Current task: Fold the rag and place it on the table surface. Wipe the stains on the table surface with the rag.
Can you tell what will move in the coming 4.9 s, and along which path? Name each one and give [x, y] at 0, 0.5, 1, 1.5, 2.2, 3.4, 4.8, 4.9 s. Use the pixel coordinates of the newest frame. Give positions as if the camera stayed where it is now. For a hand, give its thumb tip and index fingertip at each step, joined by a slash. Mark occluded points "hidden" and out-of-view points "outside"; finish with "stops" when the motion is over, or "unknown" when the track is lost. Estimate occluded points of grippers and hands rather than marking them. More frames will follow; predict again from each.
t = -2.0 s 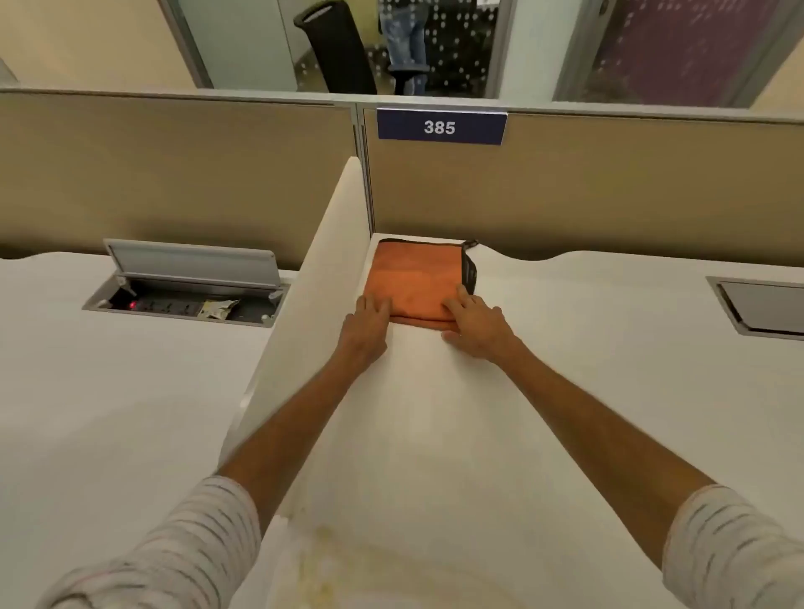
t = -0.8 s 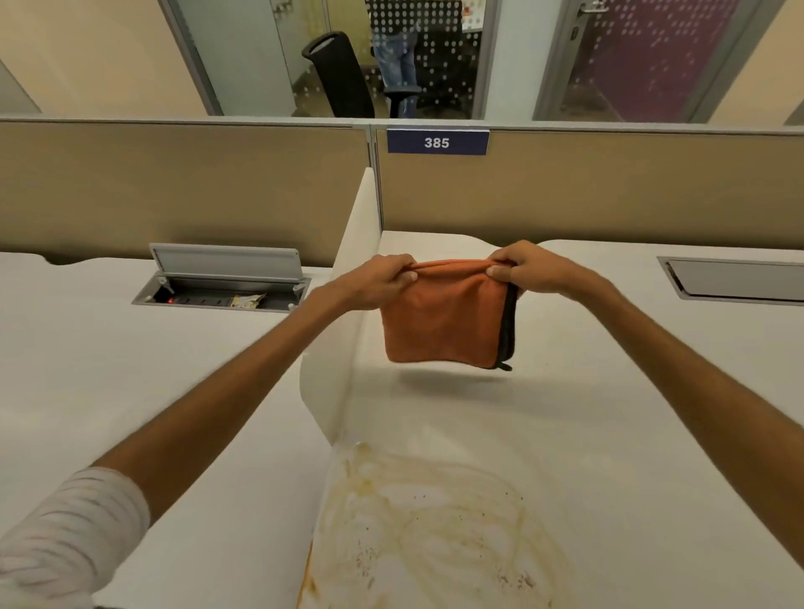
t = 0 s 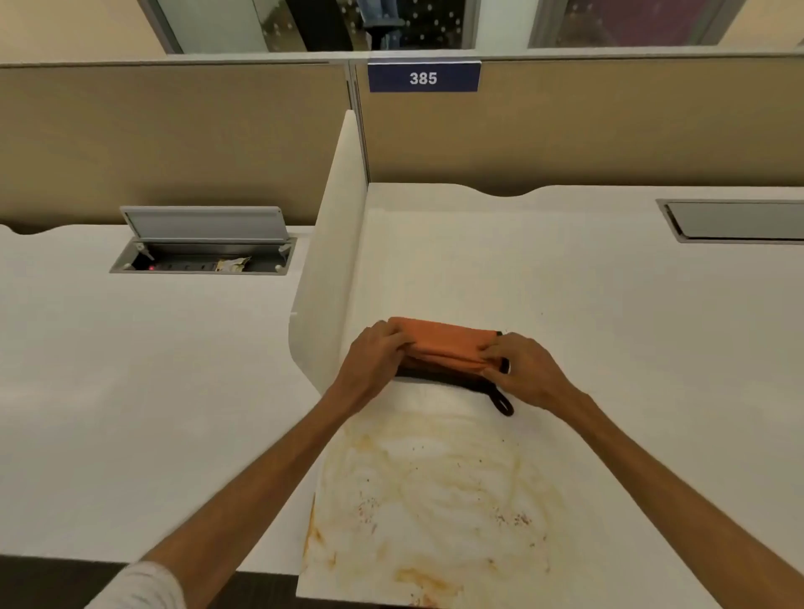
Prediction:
orange rag with black trim: [446, 350] [442, 352] [444, 354] [481, 345] [589, 420] [546, 490] [548, 494] [548, 525]
left hand: [397, 345]/[409, 337] [425, 364]/[421, 344] [427, 371]/[430, 333] [437, 337]/[448, 312] [575, 404]/[573, 401] [566, 482]/[541, 435] [575, 497]/[534, 446] [579, 532]/[533, 472]
right hand: [484, 371]/[481, 355] [465, 361]/[470, 331] [462, 343]/[478, 335] [488, 318]/[500, 331] [584, 367]/[568, 340] [594, 462]/[593, 430] stops

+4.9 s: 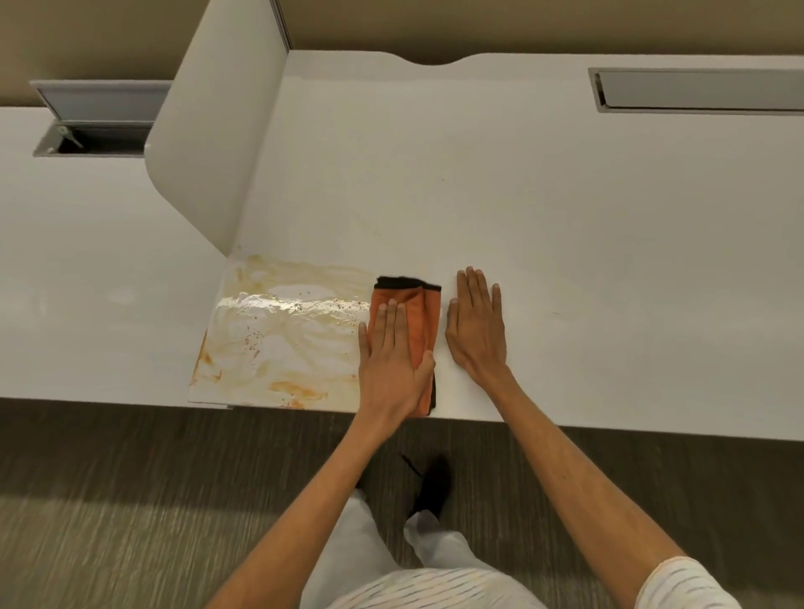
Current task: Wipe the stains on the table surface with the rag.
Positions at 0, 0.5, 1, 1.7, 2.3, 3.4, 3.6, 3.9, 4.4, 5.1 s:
orange rag with black trim: [403, 345] [400, 319] [389, 311] [380, 322] [370, 326] [350, 340] [349, 325] [349, 323] [338, 350] [332, 323]
left hand: [427, 349]/[398, 306] [421, 321]/[394, 282] [407, 307]/[380, 272] [391, 320]/[372, 285] [380, 324]/[361, 290] [361, 339]/[344, 302] [365, 321]/[342, 282] [375, 313]/[346, 277] [357, 343]/[342, 304] [348, 312]/[332, 275]
right hand: [458, 302]/[467, 274] [458, 301]/[467, 274] [442, 308]/[451, 278] [434, 316]/[444, 287] [433, 315]/[445, 286] [407, 319]/[420, 290] [408, 319]/[419, 290] [412, 323]/[415, 287] [403, 326]/[416, 297] [405, 323]/[419, 294]

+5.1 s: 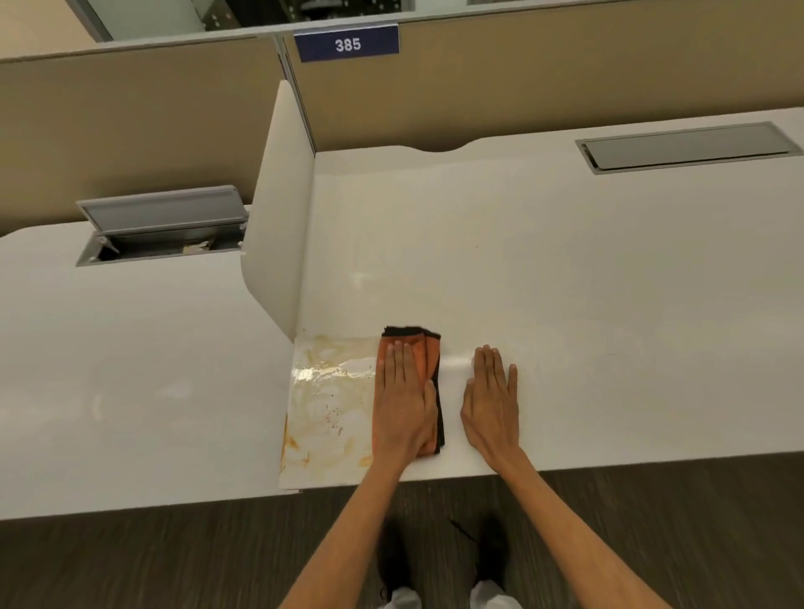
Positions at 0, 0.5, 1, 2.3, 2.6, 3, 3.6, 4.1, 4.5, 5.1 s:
orange rag with black trim: [410, 392] [405, 416] [399, 417] [371, 376] [365, 425] [355, 412] [337, 429] [324, 386] [319, 441] [312, 430]
left hand: [424, 379]/[403, 346] [427, 414]/[397, 380] [423, 427]/[388, 386] [383, 364]/[363, 336] [383, 414]/[361, 382] [372, 411]/[354, 380] [354, 430]/[337, 397] [337, 376]/[323, 342] [333, 434]/[320, 395] [326, 427]/[311, 391]
right hand: [476, 383]/[484, 354] [457, 392]/[467, 361] [456, 392]/[468, 362] [441, 377]/[454, 350] [417, 385]/[429, 357] [414, 386]/[430, 358] [415, 386]/[428, 359] [378, 390]/[385, 361] stops

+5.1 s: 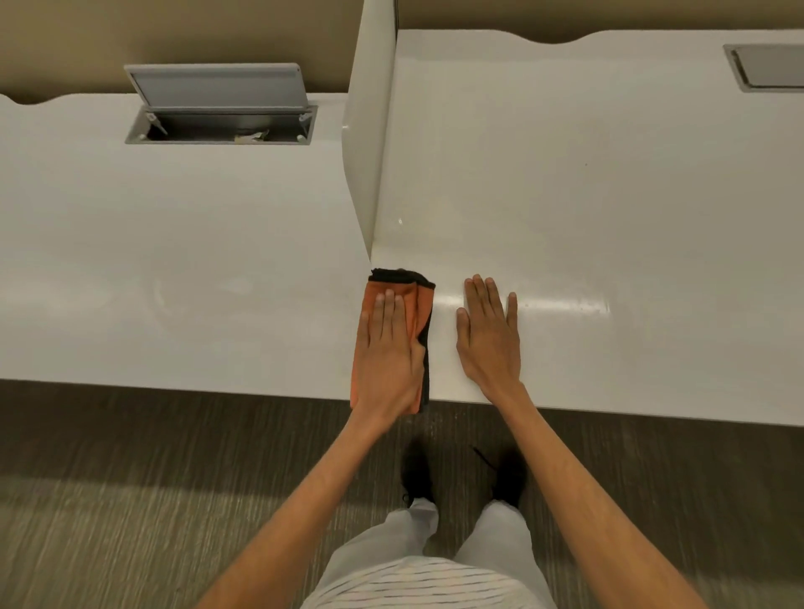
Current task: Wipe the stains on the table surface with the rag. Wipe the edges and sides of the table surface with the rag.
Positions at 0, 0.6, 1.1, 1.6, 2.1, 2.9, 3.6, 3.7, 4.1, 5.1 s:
orange rag with black trim: [393, 339] [397, 270] [392, 308] [388, 339] [397, 295] [391, 312] [369, 352] [360, 358] [305, 347] [370, 296]
left hand: [409, 337]/[393, 299] [416, 264]/[395, 231] [416, 299]/[390, 263] [406, 334]/[386, 297] [424, 283]/[397, 251] [409, 305]/[388, 272] [368, 343]/[341, 312] [352, 349]/[325, 314] [298, 332]/[297, 319] [369, 276]/[374, 270]
right hand: [466, 310]/[474, 280] [466, 309]/[473, 281] [465, 308]/[474, 280] [467, 308]/[475, 281] [465, 308]/[474, 280] [468, 308]/[474, 281] [467, 306]/[473, 281] [459, 299]/[465, 276] [379, 320]/[390, 288] [386, 325]/[396, 293]

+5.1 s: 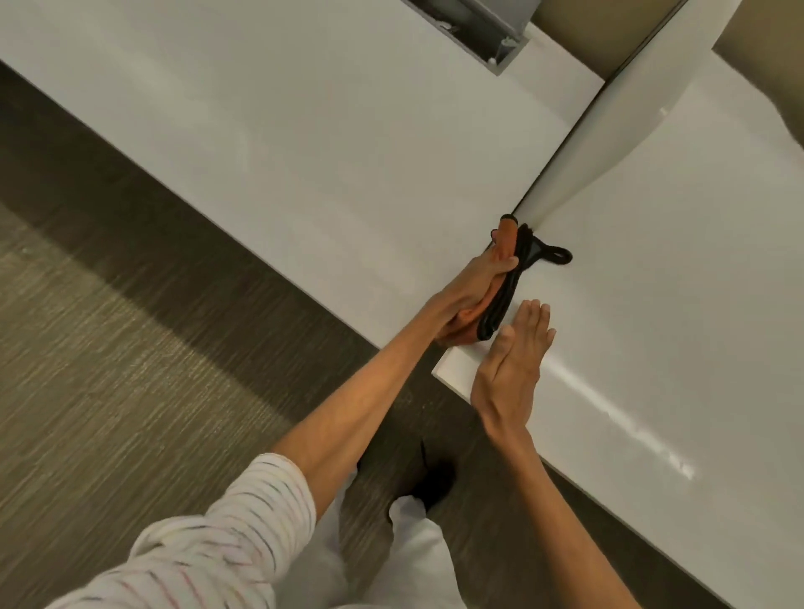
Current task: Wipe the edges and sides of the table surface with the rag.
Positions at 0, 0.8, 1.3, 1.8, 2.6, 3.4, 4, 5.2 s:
orange rag with black trim: [494, 283] [494, 282] [472, 319] [451, 329] [418, 375] [514, 482] [446, 382] [464, 398]
left hand: [514, 266]/[511, 259] [525, 261]/[514, 245] [508, 308]/[497, 275] [477, 312]/[482, 309] [437, 346]/[446, 347] [505, 478]/[479, 451] [453, 376]/[400, 367] [473, 389]/[421, 379]
right hand: [513, 331]/[536, 304] [555, 328]/[583, 308] [550, 330]/[581, 305] [551, 331]/[581, 307] [552, 329]/[582, 304] [549, 381]/[538, 340] [545, 377]/[530, 342] [543, 382]/[525, 347]

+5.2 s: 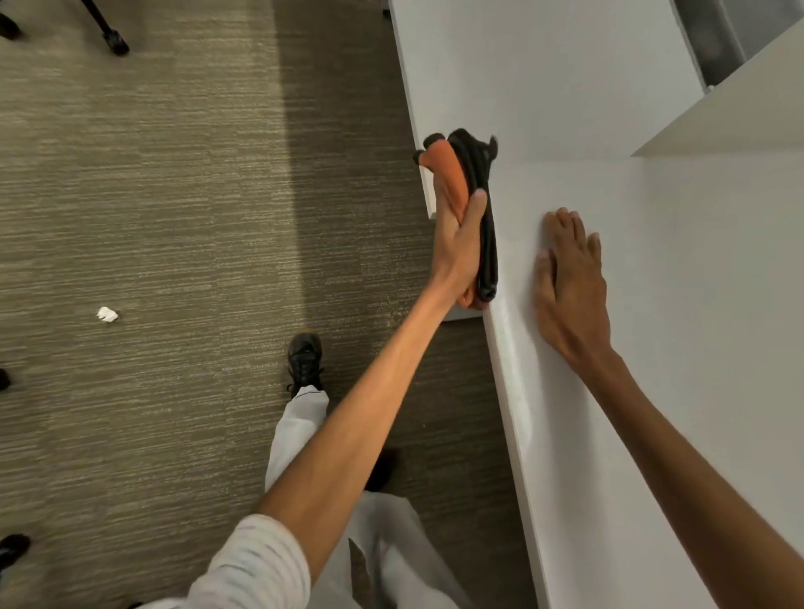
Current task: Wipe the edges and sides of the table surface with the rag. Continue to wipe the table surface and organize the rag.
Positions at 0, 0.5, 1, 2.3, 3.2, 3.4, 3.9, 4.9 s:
orange rag with black trim: [465, 216] [463, 200] [478, 269] [575, 211] [611, 413] [588, 414] [694, 284] [617, 340]
left hand: [481, 199]/[446, 166] [478, 188]/[444, 160] [500, 244]/[453, 207] [488, 204]/[504, 153] [543, 359]/[589, 339] [524, 350]/[577, 320] [599, 183]/[623, 152] [666, 283]/[683, 258]
right hand: [547, 252]/[557, 212] [550, 251]/[558, 212] [567, 274]/[568, 214] [531, 171]/[593, 165] [595, 357]/[657, 379] [583, 370]/[659, 419] [677, 244]/[757, 258] [601, 313]/[679, 306]

